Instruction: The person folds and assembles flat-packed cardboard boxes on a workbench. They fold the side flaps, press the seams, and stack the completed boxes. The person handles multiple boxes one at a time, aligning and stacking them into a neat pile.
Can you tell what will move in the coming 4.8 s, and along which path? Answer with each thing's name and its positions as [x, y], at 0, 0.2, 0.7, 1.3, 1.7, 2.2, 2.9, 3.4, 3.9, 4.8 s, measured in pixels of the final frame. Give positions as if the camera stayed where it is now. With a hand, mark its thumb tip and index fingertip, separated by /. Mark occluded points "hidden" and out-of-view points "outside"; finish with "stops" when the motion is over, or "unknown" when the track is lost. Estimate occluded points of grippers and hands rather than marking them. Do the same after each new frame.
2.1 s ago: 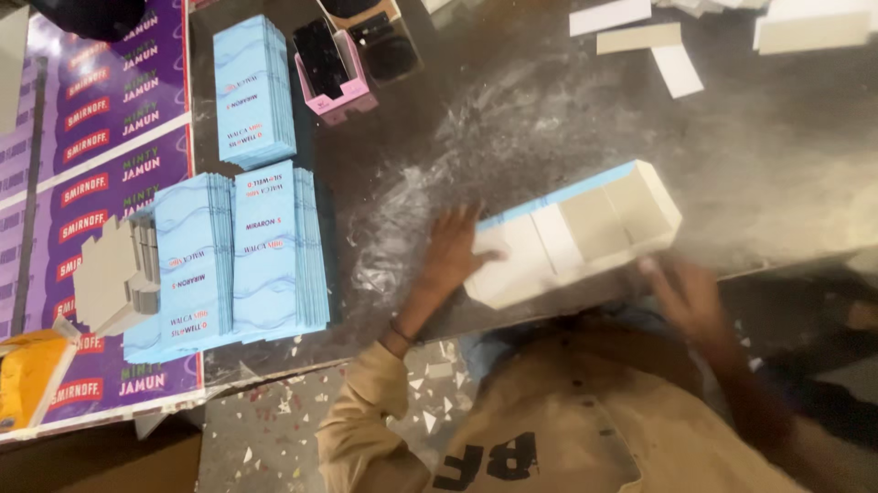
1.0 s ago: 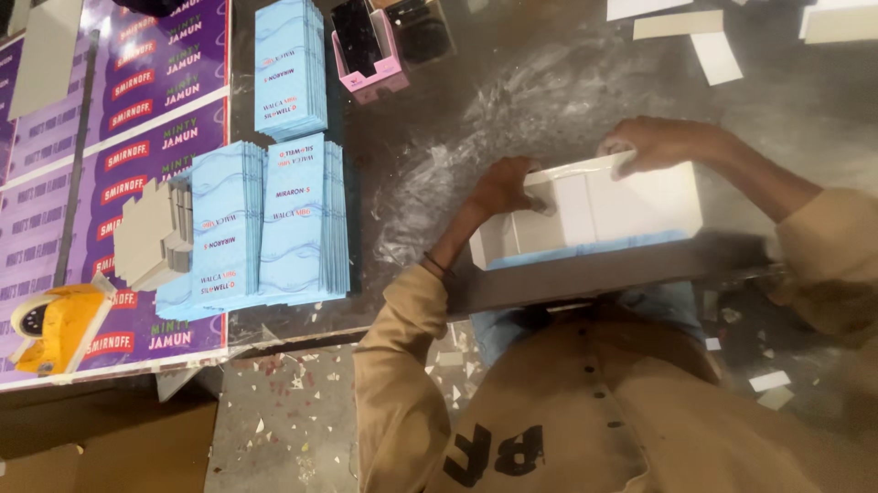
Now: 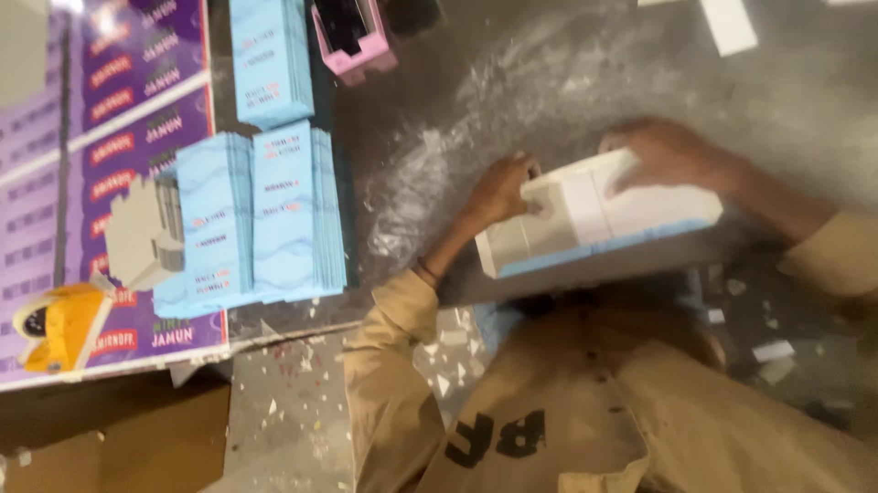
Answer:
blue-edged cardboard box blank: [598, 211] [596, 221] [598, 219] [603, 217] [598, 219] [592, 216] [609, 226] [562, 206] [572, 206] [585, 229]
left hand: [544, 214]/[536, 177] [550, 227]/[554, 183] [509, 240]/[503, 206] [501, 235]/[497, 199] [499, 236]/[495, 207] [499, 233]/[491, 211] [525, 222]/[526, 234] [513, 165]/[525, 163] [533, 145]/[536, 128] [541, 166]/[544, 146]
right hand: [609, 193]/[604, 161] [602, 210]/[597, 178] [654, 205]/[646, 161] [593, 226]/[602, 182] [618, 198]/[657, 155] [620, 195]/[657, 149] [634, 289]/[611, 299] [591, 208]/[580, 195] [590, 136]/[586, 113] [581, 168]/[577, 122]

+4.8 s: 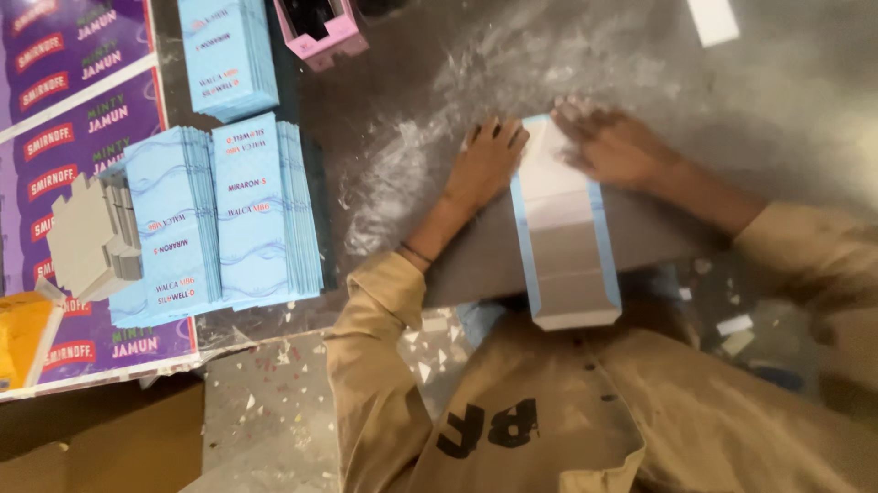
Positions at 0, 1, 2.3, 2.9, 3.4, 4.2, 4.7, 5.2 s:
left hand: [519, 157]/[522, 136] [516, 173]/[525, 132] [520, 137]/[533, 140] [504, 135]/[515, 145] [500, 145]/[510, 145] [513, 165]/[510, 138] stops
right hand: [560, 160]/[555, 112] [632, 298]/[626, 315] [588, 143]/[577, 135] [579, 143]/[567, 140] [592, 121]/[583, 134] [564, 160]/[564, 129] [567, 160]/[560, 133] [583, 150]/[566, 144]

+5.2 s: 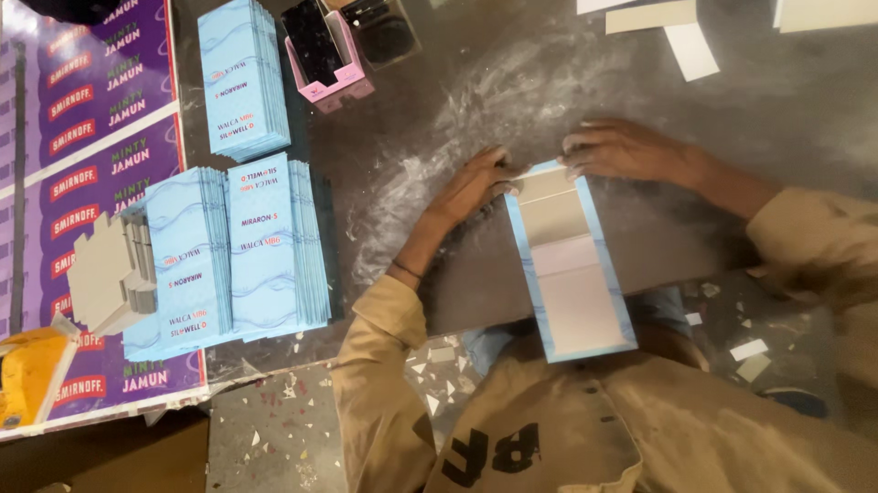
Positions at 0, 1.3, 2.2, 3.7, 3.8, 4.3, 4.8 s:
blue-edged cardboard box blank: [567, 257] [562, 253] [583, 240] [581, 244] [577, 247] [577, 247] [588, 247]
left hand: [512, 196]/[529, 164] [521, 204]/[510, 170] [518, 204]/[503, 167] [527, 217]/[512, 174] [533, 228]/[518, 187] [566, 279]/[539, 235] [619, 356]/[571, 283]
right hand: [583, 178]/[567, 173] [572, 198]/[584, 145] [548, 188]/[553, 139] [537, 204]/[533, 155] [536, 205]/[534, 157] [528, 208]/[530, 156] [497, 228]/[517, 157]

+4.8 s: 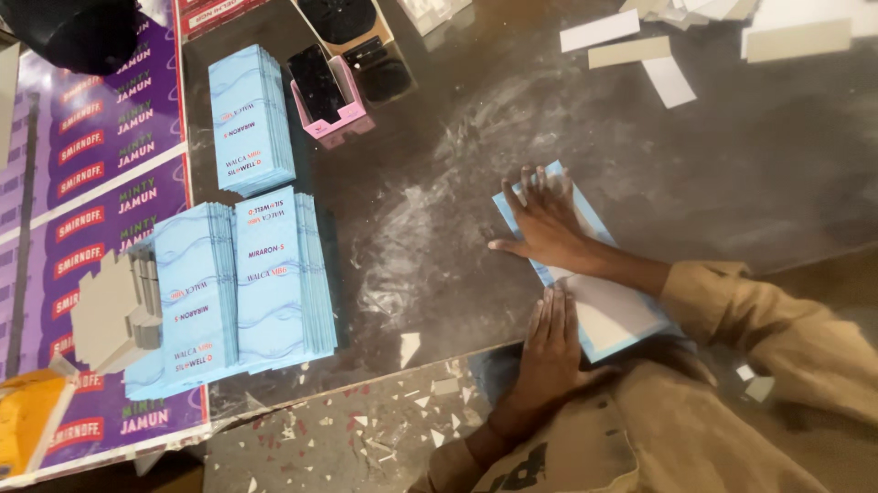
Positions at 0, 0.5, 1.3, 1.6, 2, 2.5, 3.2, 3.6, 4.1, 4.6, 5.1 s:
blue-edged cardboard box blank: [579, 260] [584, 270] [399, 207] [253, 278] [260, 276] stops
blue-edged cardboard box blank: hidden hidden hidden hidden hidden [749, 202] [764, 176] [680, 271] [582, 247] [549, 218] [543, 219]
left hand: [616, 368]/[565, 297] [571, 347]/[570, 301] [383, 315]/[382, 308] [236, 348]/[240, 341] [263, 355]/[217, 395] [511, 278]/[499, 250] [726, 206]/[742, 168] [643, 293]/[661, 257] [550, 240]/[543, 198] [522, 211]/[517, 183] [520, 221]/[509, 178]
right hand: [492, 247]/[508, 180] [495, 231]/[500, 176] [509, 319]/[508, 248] [514, 315]/[502, 271] [516, 324]/[497, 290] [589, 307]/[571, 274] outside [814, 277]/[805, 274] [659, 210]/[658, 182] [569, 196]/[560, 168] [562, 203]/[553, 172]

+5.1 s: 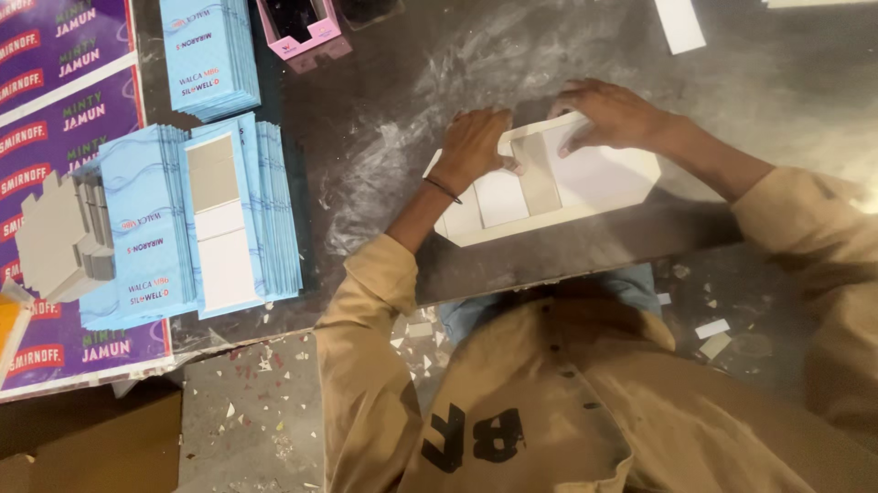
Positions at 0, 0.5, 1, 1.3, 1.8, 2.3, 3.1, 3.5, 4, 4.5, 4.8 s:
blue-edged cardboard box blank: [543, 175] [541, 173] [548, 175] [551, 163] [544, 173] [558, 197] [546, 167] [543, 166] [551, 161] [555, 161] [559, 167]
left hand: [516, 174]/[508, 125] [490, 178]/[495, 162] [462, 180]/[459, 161] [462, 177]/[456, 153] [477, 190]/[466, 151] [495, 205]/[474, 186] [533, 179]/[520, 116] [509, 165]/[491, 137] [477, 175]/[472, 141] [521, 168]/[521, 124] [518, 169]/[523, 137]
right hand: [564, 156]/[558, 121] [593, 166]/[577, 122] [477, 200]/[477, 156] [581, 130]/[600, 91] [578, 157]/[597, 111] [656, 232]/[634, 225] [583, 147]/[575, 120] [583, 144]/[576, 114] [594, 143]/[586, 99] [594, 143]/[587, 106] [616, 152]/[596, 137]

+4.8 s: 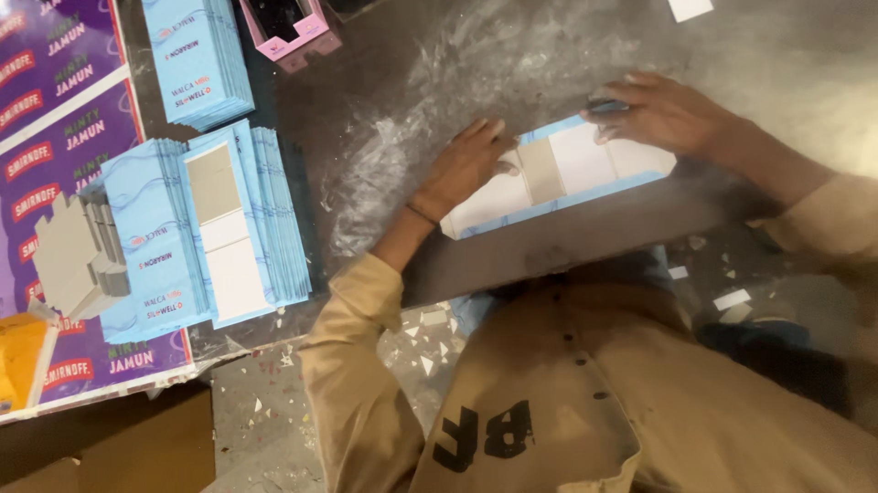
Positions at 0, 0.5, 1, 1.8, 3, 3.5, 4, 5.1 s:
blue-edged cardboard box blank: [556, 168] [556, 173] [565, 169] [569, 190] [653, 203] [531, 142] [533, 155] [546, 164]
left hand: [515, 171]/[517, 137] [480, 200]/[467, 166] [472, 192]/[462, 165] [480, 220]/[464, 197] [556, 273]/[535, 233] [469, 75]/[481, 62] [470, 68]/[475, 56] [503, 102]/[489, 67]
right hand: [616, 145]/[594, 131] [549, 176]/[562, 124] [597, 143]/[621, 94] [649, 172]/[680, 112] [648, 242]/[640, 233] [581, 171]/[564, 138] [561, 132]/[557, 94] [539, 86]/[543, 53]

